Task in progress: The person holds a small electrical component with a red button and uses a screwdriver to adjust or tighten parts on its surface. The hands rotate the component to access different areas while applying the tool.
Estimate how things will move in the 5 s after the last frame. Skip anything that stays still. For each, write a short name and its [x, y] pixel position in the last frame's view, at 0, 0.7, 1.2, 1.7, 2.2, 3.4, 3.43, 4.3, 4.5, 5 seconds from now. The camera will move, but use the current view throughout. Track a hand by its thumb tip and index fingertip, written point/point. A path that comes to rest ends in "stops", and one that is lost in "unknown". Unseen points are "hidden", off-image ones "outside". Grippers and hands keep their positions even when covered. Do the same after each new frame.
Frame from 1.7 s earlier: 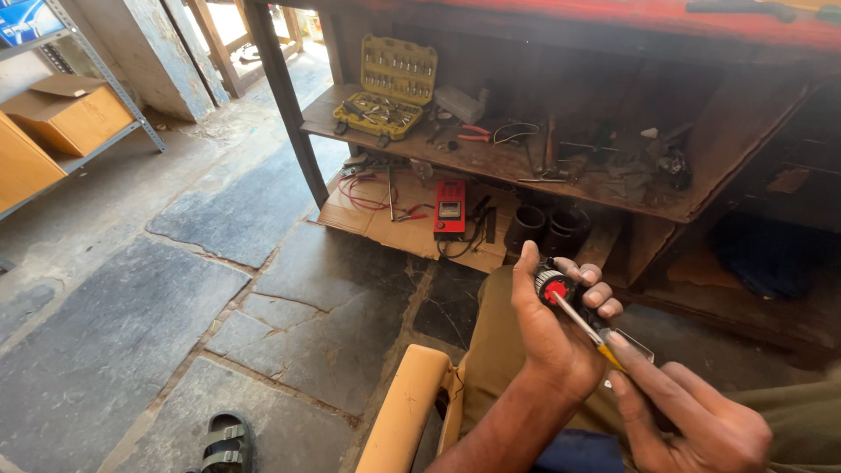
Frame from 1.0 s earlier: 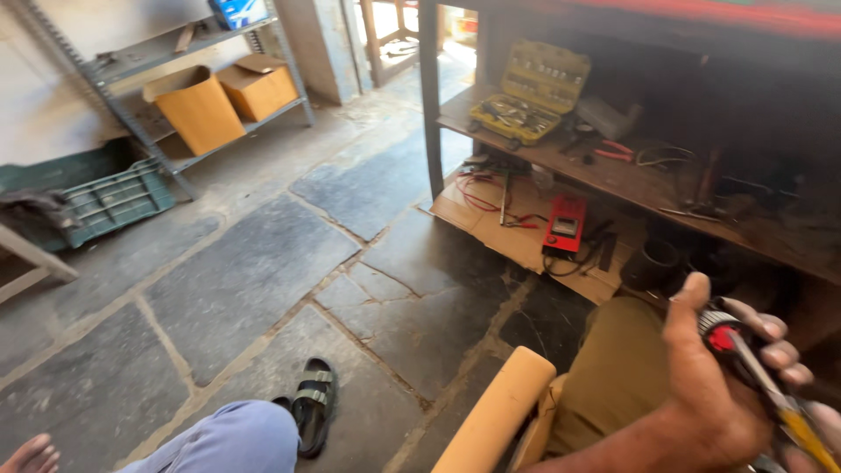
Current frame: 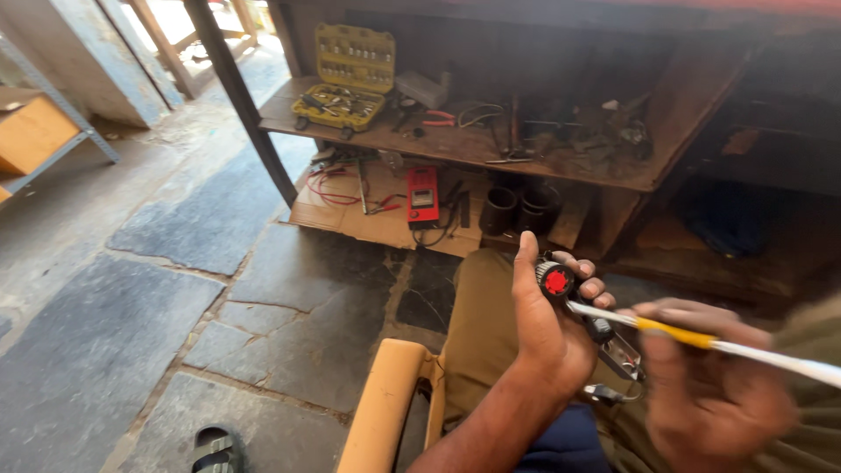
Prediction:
black electrical component with red button and wires: [561, 286] [583, 294] [582, 294] [583, 298] [585, 301] [622, 295] [623, 293] [594, 285] [599, 289] [598, 295]
screwdriver with yellow grip: [675, 332] [669, 338] [678, 338] [684, 342] [679, 350] [665, 315] [659, 310] [654, 318] [658, 323] [650, 325]
left hand: [520, 236]/[560, 267] [539, 246]/[583, 275] [530, 247]/[582, 271] [539, 249]/[584, 276] [542, 250]/[588, 279] [582, 238]/[598, 264] [583, 239]/[599, 264] [561, 247]/[596, 278] [563, 247]/[597, 278] [567, 241]/[600, 280]
right hand: [655, 329]/[676, 322] [652, 329]/[675, 317] [659, 324]/[665, 320] [658, 330]/[660, 311] [646, 342]/[651, 316] [539, 303]/[532, 277] [531, 300]/[524, 275] [494, 305]/[487, 279] [495, 306]/[488, 280] [609, 326]/[606, 297]

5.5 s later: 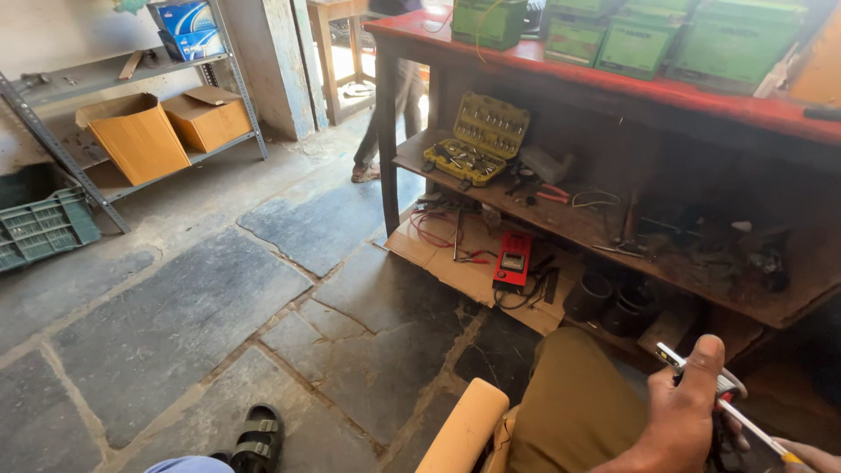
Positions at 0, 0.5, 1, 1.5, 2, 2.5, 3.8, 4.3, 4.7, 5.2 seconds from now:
screwdriver with yellow grip: [791, 459] outside [833, 467] outside [825, 461] [822, 459] [804, 456] [788, 449] [800, 458] outside
left hand: [708, 342]/[731, 392] [703, 332]/[725, 382] [688, 328]/[736, 379] [673, 328]/[725, 381] [670, 328]/[728, 380] [671, 328]/[727, 376] [685, 327]/[728, 375] [688, 327]/[732, 375] [695, 329]/[738, 378] [697, 332]/[739, 382]
right hand: [734, 443]/[735, 411] [746, 452]/[745, 417] [831, 460]/[801, 426] [840, 460]/outside [816, 458]/[813, 430] [813, 453]/[811, 429] [815, 457]/[789, 414] [815, 442]/[782, 434] [808, 436]/[791, 452] [788, 448]/[768, 450]

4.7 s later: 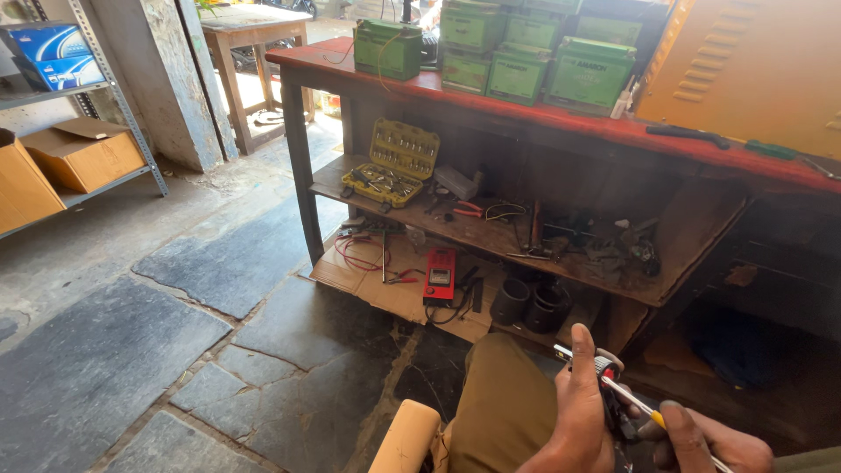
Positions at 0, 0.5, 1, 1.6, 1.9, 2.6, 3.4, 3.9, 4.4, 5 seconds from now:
black electrical component with red button and wires: [608, 380] [608, 381] [607, 380] [632, 389] [581, 373] [560, 399] [618, 409] [600, 403] [610, 409] [611, 410]
screwdriver with yellow grip: [666, 424] [683, 444] [681, 440] hidden hidden [682, 450] [718, 441] [679, 413] [675, 407] [661, 410]
left hand: [573, 327]/[611, 365] [573, 330]/[610, 368] [575, 331]/[611, 368] [526, 325]/[566, 356] [505, 335]/[550, 364] [514, 352]/[564, 383] [576, 355]/[624, 391] [552, 350]/[607, 390] [563, 354]/[619, 395] [561, 357]/[617, 394]
right hand: [668, 404]/[661, 420] [651, 418]/[640, 423] [643, 423]/[639, 411] [590, 373]/[589, 350] [555, 367]/[550, 342] [633, 392]/[619, 379] [671, 409]/[655, 399] [674, 405]/[664, 409] [688, 401]/[693, 404] [667, 404]/[683, 404]

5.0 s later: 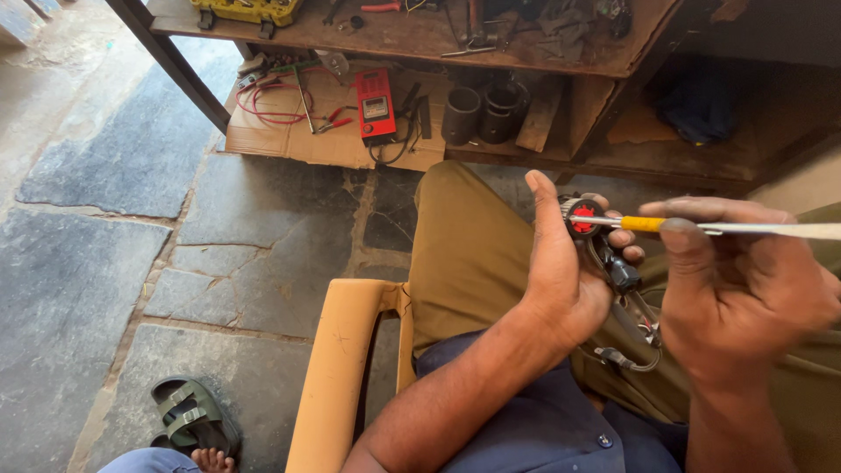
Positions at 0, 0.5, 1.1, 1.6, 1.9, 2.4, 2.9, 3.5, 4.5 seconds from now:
black electrical component with red button and wires: [587, 226] [580, 225] [581, 228] [587, 218] [588, 211] [588, 213] [591, 216] [592, 222] [569, 215]
screwdriver with yellow grip: [660, 226] [643, 230] [632, 235] [653, 244] [621, 231] [608, 234] [610, 242] [616, 250] [695, 224]
left hand: [523, 177]/[595, 204] [522, 176]/[587, 209] [523, 178]/[588, 211] [533, 176]/[595, 203] [537, 191]/[593, 202] [536, 197]/[594, 202] [544, 206]/[600, 207] [543, 211]/[600, 212] [505, 174]/[577, 195]
right hand: [672, 219]/[689, 209] [652, 219]/[662, 211] [650, 233]/[645, 221] [666, 250]/[642, 241] [595, 234]/[579, 226] [584, 236]/[573, 225] [582, 236]/[573, 223] [574, 240]/[570, 223] [713, 214]/[722, 198]

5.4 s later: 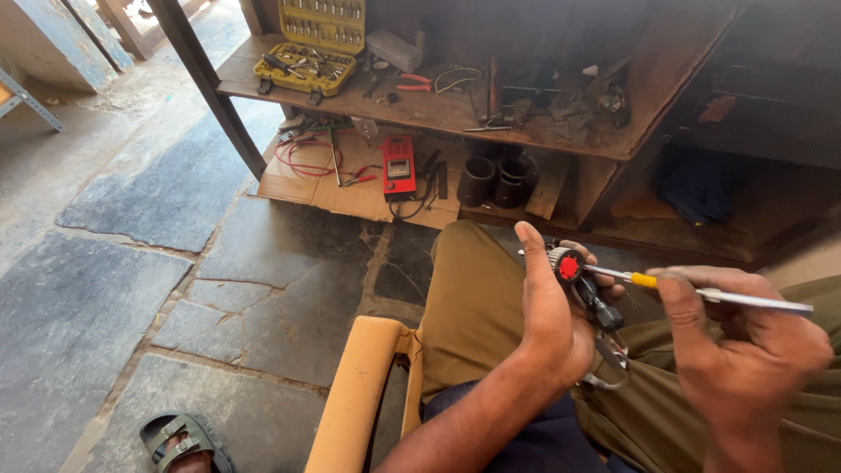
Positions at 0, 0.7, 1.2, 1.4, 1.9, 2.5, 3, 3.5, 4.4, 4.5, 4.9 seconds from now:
black electrical component with red button and wires: [572, 272] [564, 274] [563, 275] [563, 276] [550, 263] [542, 266] [536, 266] [540, 269] [551, 277] stops
screwdriver with yellow grip: [660, 285] [654, 300] [648, 302] [644, 303] [731, 266] [674, 265] [612, 302] [621, 307] [619, 312] [615, 311] [614, 305]
left hand: [514, 230]/[579, 257] [512, 222]/[569, 256] [512, 220]/[568, 253] [515, 219]/[568, 254] [497, 214]/[557, 244] [519, 219]/[539, 242] [514, 221]/[534, 244] [516, 224]/[538, 242] [541, 236]/[554, 258] [537, 234]/[551, 254] [538, 231]/[548, 252]
right hand: [670, 271]/[681, 265] [658, 299]/[667, 286] [655, 310]/[654, 290] [655, 316]/[646, 298] [735, 283]/[725, 261] [672, 287]/[692, 240] [606, 312]/[603, 276] [607, 311]/[606, 277] [620, 328]/[613, 287] [615, 334]/[609, 288] [637, 334]/[605, 283]

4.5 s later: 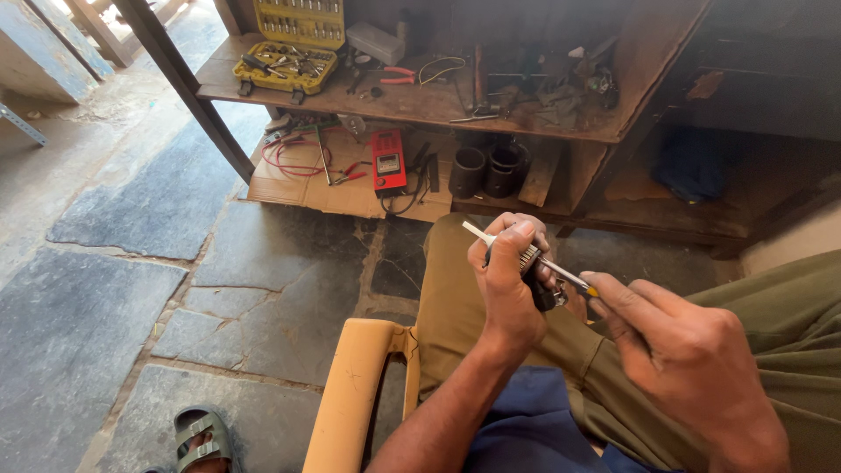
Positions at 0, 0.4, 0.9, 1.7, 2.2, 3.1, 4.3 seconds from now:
black electrical component with red button and wires: [532, 267] [533, 264] [535, 262] [524, 259] [535, 266] [541, 270] [572, 259]
screwdriver with yellow grip: [603, 298] [601, 292] [617, 299] [608, 282] [608, 290] [614, 295] [666, 286]
left hand: [520, 224]/[536, 244] [521, 220]/[533, 242] [524, 220]/[537, 240] [510, 214]/[528, 241] [522, 224]/[535, 252] [533, 229]/[544, 253] [520, 215]/[578, 235]
right hand: [604, 322]/[596, 275] [626, 321]/[592, 270] [617, 310]/[623, 279] [645, 286]/[670, 274] [618, 291]/[629, 282] [634, 323]/[621, 287] [672, 278]/[686, 265]

